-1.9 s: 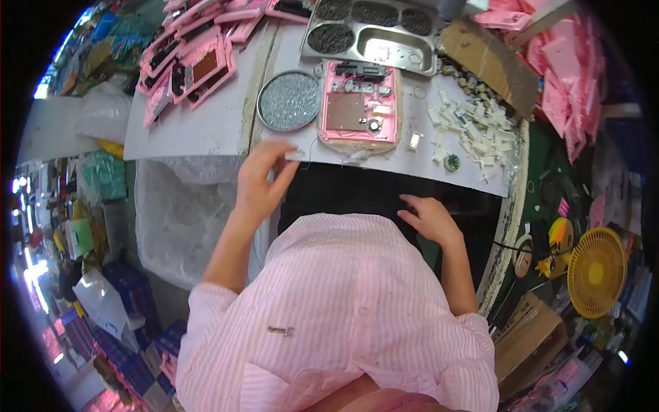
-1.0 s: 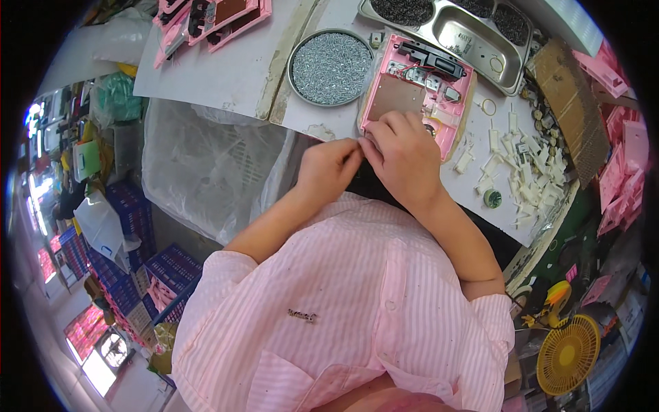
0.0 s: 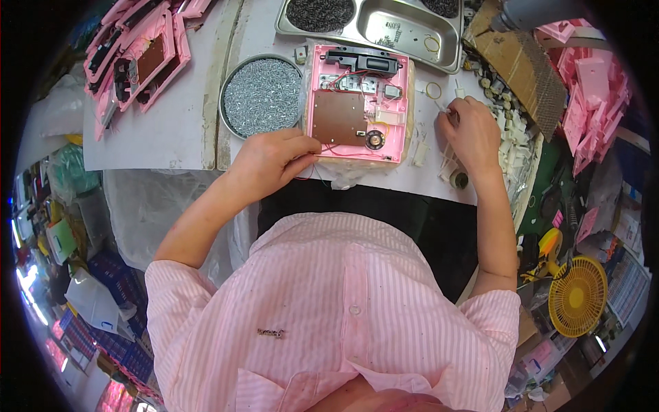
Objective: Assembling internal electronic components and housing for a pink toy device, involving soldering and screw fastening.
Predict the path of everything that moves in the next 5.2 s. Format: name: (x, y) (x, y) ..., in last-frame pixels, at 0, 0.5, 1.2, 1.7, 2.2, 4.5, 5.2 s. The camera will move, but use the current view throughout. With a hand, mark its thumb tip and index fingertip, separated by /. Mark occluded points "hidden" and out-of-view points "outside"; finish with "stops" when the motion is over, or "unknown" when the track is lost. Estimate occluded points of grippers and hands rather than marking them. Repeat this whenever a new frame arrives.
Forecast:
pink plastic back cover: hidden hidden hidden hidden (601, 80) (358, 102) (358, 102)
gray electric screwdriver: (535, 11) (535, 11) (535, 11) (535, 11) (535, 11) hidden (543, 153)
left hand: (310, 161)/(314, 148) (353, 133)/(366, 101) (360, 77)/(363, 67) (299, 1)/outside (249, 80)/(245, 82) (274, 100)/(269, 87) (363, 143)/(363, 139)
right hand: (444, 115)/(452, 109) (478, 118)/(480, 100) (479, 140)/(481, 130) (509, 155)/(510, 148) (581, 74)/(595, 80) unknown

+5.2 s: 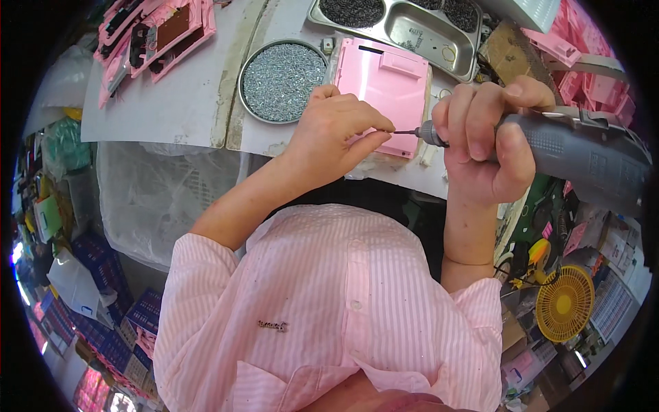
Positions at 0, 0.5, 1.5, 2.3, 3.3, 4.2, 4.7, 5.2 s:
gray electric screwdriver: (556, 152) (538, 141) (515, 177) (540, 199) (555, 187) (557, 163) (553, 161) (566, 121)
left hand: (382, 137)/(383, 133) (349, 109)/(343, 95) (317, 80)/(316, 73) (401, 163)/(403, 155) (397, 139)/(394, 132) (403, 136)/(403, 126) (406, 134)/(406, 124) (403, 108)/(387, 107)
right hand: (507, 134)/(511, 75) (482, 124)/(483, 78) (452, 162)/(463, 134) (502, 200)/(504, 149) (518, 162)/(525, 124) (535, 154)/(528, 103) (522, 148)/(516, 98) (527, 89)/(531, 57)

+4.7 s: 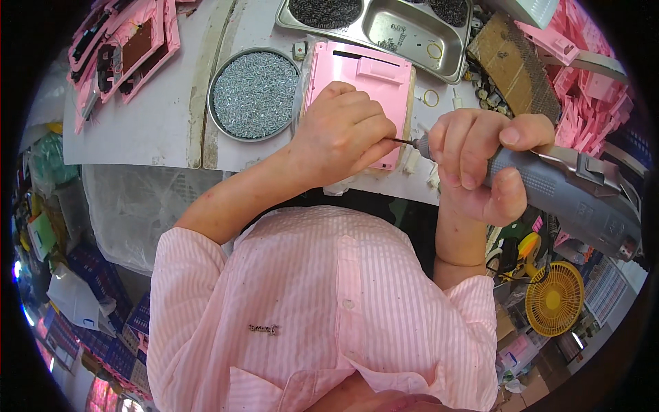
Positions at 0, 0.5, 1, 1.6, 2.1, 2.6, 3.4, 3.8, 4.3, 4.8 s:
gray electric screwdriver: (546, 187) (565, 138) (523, 69) (567, 118) (577, 137) (546, 70) (524, 77) outside outside (420, 26)
left hand: (386, 145)/(386, 135) (383, 116)/(366, 116) (370, 119)/(360, 117) (402, 94)/(395, 87) (401, 102)/(387, 104) (373, 94)/(366, 91) (361, 95)/(367, 85) (287, 85)/(278, 69) (286, 83)/(279, 76) (317, 105)/(313, 89)
right hand: (510, 193)/(510, 129) (524, 112)/(533, 71) (446, 39)/(456, 35) (537, 95)/(538, 35) (575, 143)/(574, 76) (480, 39)/(487, 19) (480, 74)/(467, 15) outside outside (380, 46)/(351, 2)

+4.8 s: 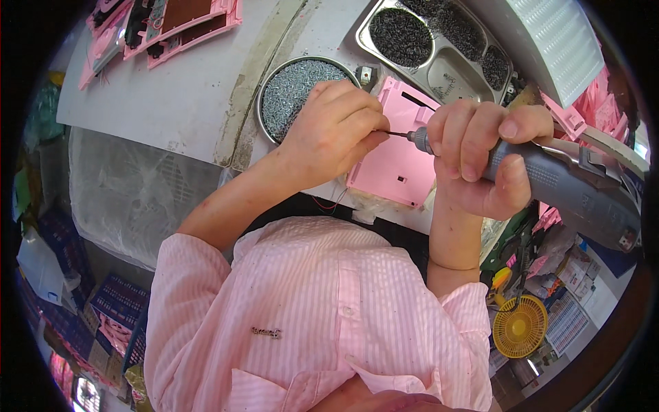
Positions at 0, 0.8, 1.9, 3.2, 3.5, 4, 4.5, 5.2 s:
pink toy housing with brown circuit board: (399, 144) (399, 144) (399, 144) (188, 195) (199, 213) (199, 213) hidden hidden
pink plastic back cover: (401, 142) (401, 142) (401, 142) (187, 194) (199, 213) (199, 213) hidden hidden
gray electric screwdriver: (546, 180) (539, 144) (487, 241) (576, 275) (564, 226) (556, 136) stops
pink toy housing with brown circuit board: hidden hidden hidden hidden hidden hidden (417, 153) (404, 146)
left hand: (377, 138)/(382, 125) (341, 99)/(329, 96) (346, 178)/(370, 163) (170, 201)/(171, 203) (162, 19)/(140, 13) unknown
right hand: (515, 172)/(510, 124) (442, 112)/(452, 81) (426, 237)/(436, 195) (562, 305)/(570, 268) (543, 249)/(554, 175) (539, 212)/(546, 181) (445, 151)/(446, 133) (432, 171)/(438, 163)

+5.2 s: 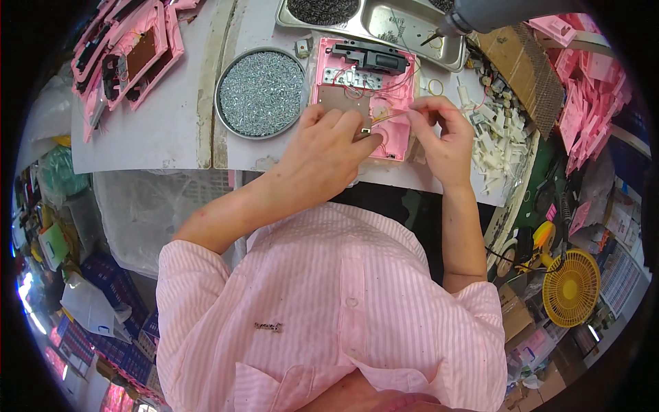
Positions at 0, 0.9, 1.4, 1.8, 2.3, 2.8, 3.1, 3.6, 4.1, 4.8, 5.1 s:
small round black speaker: hidden hidden hidden hidden hidden hidden hidden hidden outside (384, 149) (384, 148)
left hand: (355, 156)/(379, 139) (361, 176)/(384, 163) (362, 179)/(382, 168) (348, 180)/(364, 163) (320, 150)/(313, 147) (315, 176)/(316, 164) (320, 160)/(322, 151) (322, 169)/(319, 163) (322, 160)/(323, 154) (319, 172)/(325, 164) (319, 171)/(323, 163)
right hand: (408, 118)/(413, 108) (391, 136)/(393, 134) (390, 125)/(384, 116) (394, 164)/(377, 148) (371, 171)/(352, 144) (327, 162)/(330, 150) (535, 62)/(534, 61) unknown

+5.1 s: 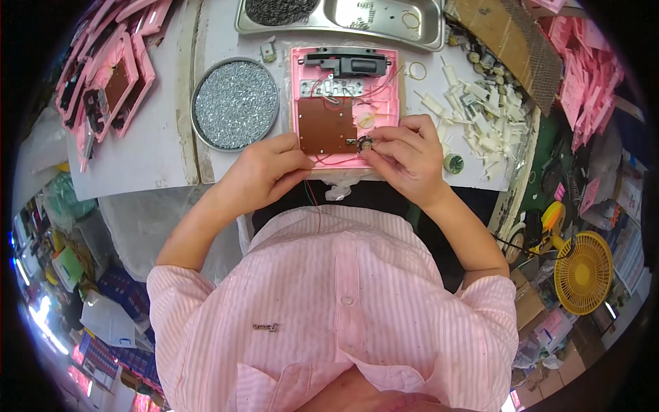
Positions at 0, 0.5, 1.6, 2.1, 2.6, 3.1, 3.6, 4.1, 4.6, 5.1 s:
white plastic latch: hidden (436, 98) (402, 155) (457, 133) (400, 124) (380, 119) stops
small metal spring: hidden hidden (369, 135) (439, 119) (368, 119) hidden hidden hidden hidden hidden
small silver motor with yellow end: hidden hidden hidden hidden hidden hidden (452, 38) (423, 96) (496, 130) (495, 136)
left hand: (303, 174)/(305, 167) (347, 23)/(342, 17) (347, 116)/(348, 119) (367, 135)/(357, 121) (346, 151)/(355, 141) (354, 152)/(358, 143) (351, 151)/(358, 140) (426, 106)/(413, 98) (500, 59)/(479, 52) outside
right hand: (367, 156)/(376, 146) (435, 103)/(444, 92) (397, 161)/(400, 138) (446, 152)/(452, 125) (409, 136)/(409, 115) (389, 131)/(386, 115) (447, 61)/(449, 44) (423, 113)/(435, 94) (498, 145)/(503, 143) (505, 156)/(505, 153)

